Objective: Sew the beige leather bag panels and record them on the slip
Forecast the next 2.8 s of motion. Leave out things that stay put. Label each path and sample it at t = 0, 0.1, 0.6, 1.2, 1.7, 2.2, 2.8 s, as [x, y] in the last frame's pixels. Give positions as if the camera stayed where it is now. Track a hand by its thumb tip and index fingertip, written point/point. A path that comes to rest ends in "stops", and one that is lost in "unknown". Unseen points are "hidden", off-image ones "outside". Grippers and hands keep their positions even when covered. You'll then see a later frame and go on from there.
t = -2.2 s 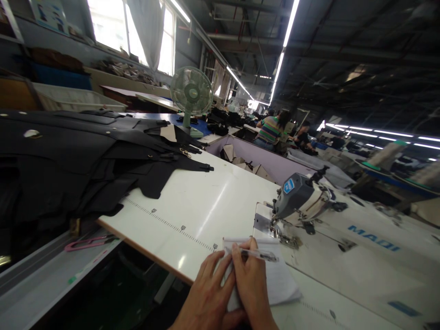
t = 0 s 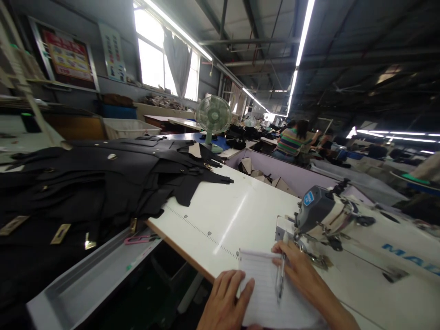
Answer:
white lined notepad: [274, 291] [270, 289] [254, 279] [130, 277] [94, 286] stops
clear ballpoint pen: [282, 273] [279, 272] [272, 271] [146, 244] [112, 254] [102, 301] [122, 269]
left hand: outside/[253, 282] [258, 329]/[250, 280] [228, 307]/[219, 285] [17, 292]/[20, 295] [43, 290]/[51, 291] [69, 281]/[58, 285] [58, 289]/[49, 289]
right hand: [277, 258]/[273, 257] [275, 256]/[271, 256] [261, 252]/[259, 254] [139, 238]/[134, 240] [102, 248]/[100, 251] [102, 278]/[105, 264] [137, 249]/[131, 245]

